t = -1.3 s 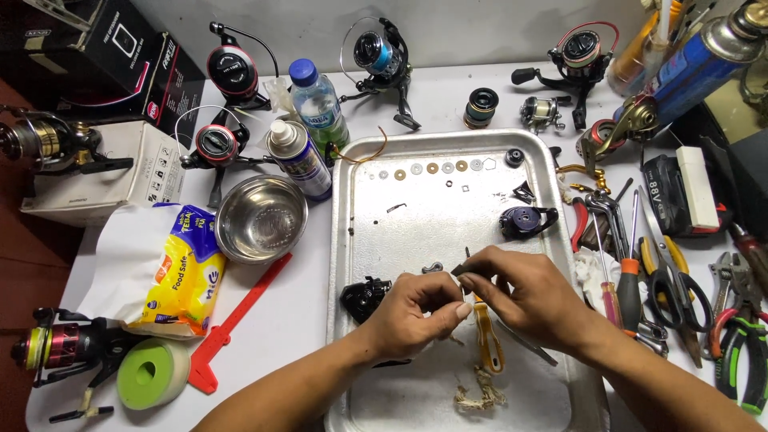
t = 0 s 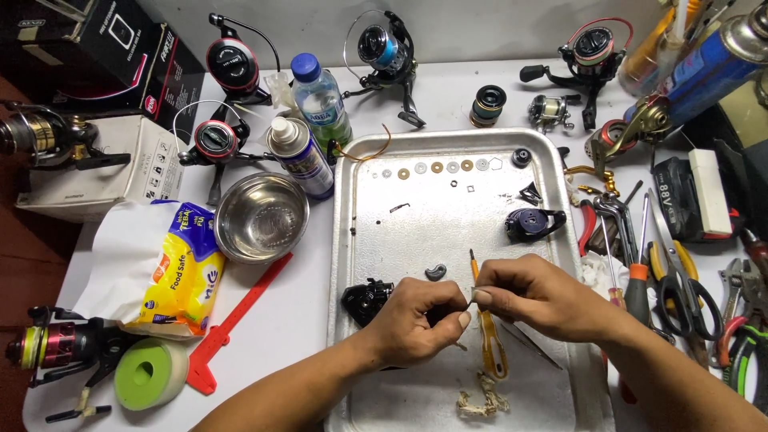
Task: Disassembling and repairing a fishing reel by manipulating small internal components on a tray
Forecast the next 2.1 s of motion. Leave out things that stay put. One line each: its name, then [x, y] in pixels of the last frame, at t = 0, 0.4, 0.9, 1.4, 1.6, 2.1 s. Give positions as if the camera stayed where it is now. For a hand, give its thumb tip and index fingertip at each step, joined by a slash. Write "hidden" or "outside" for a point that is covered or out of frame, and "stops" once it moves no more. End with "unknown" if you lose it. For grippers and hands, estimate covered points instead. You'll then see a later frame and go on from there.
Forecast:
small thin metal pin: [469, 304] [465, 287] [471, 301] [473, 303] [472, 305] [473, 313]
left hand: [466, 316]/[456, 324] [458, 298]/[448, 311] [469, 309]/[465, 320] [472, 309]/[472, 316] [464, 303]/[464, 318] [470, 311]/[467, 325]
right hand: [476, 296]/[492, 313] [494, 273]/[485, 283] [477, 305]/[479, 301] [476, 303]/[487, 311] [477, 310]/[483, 315] [474, 321]/[486, 326]

